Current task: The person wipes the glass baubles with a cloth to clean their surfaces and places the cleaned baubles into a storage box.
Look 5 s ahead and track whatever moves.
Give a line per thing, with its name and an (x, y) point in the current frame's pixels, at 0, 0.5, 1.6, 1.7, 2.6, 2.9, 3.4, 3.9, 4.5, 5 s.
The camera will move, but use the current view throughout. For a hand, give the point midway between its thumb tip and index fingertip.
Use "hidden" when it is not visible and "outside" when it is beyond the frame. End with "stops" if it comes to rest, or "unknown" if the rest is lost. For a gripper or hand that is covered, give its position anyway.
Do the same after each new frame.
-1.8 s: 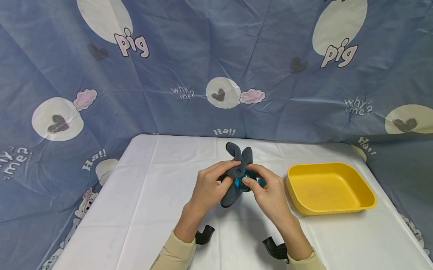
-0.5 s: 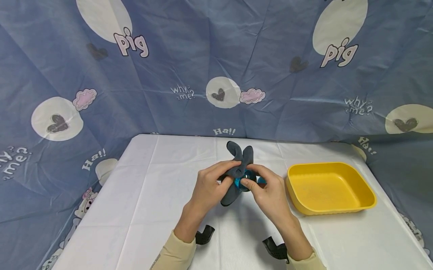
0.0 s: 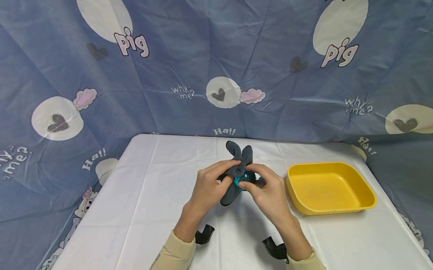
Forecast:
translucent blue bauble half: (246, 178) (246, 179) (248, 178) (249, 176) (260, 170) (266, 168) (280, 164) (292, 162) (305, 162) (312, 166)
right hand: (236, 176) (235, 179) (237, 177) (239, 176) (250, 170) (257, 167) (270, 162) (283, 159) (295, 157) (302, 159)

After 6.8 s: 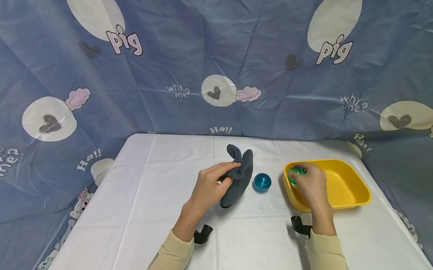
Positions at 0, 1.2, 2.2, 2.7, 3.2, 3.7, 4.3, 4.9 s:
right hand: (288, 169) (287, 172) (289, 166) (288, 162) (282, 157) (271, 159) (257, 165) (254, 169)

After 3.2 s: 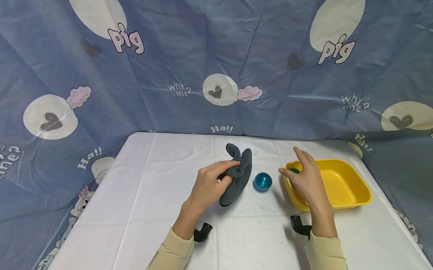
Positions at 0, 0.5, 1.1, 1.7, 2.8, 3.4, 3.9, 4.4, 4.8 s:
right hand: (283, 157) (272, 159) (258, 165) (255, 168) (253, 176) (254, 180) stops

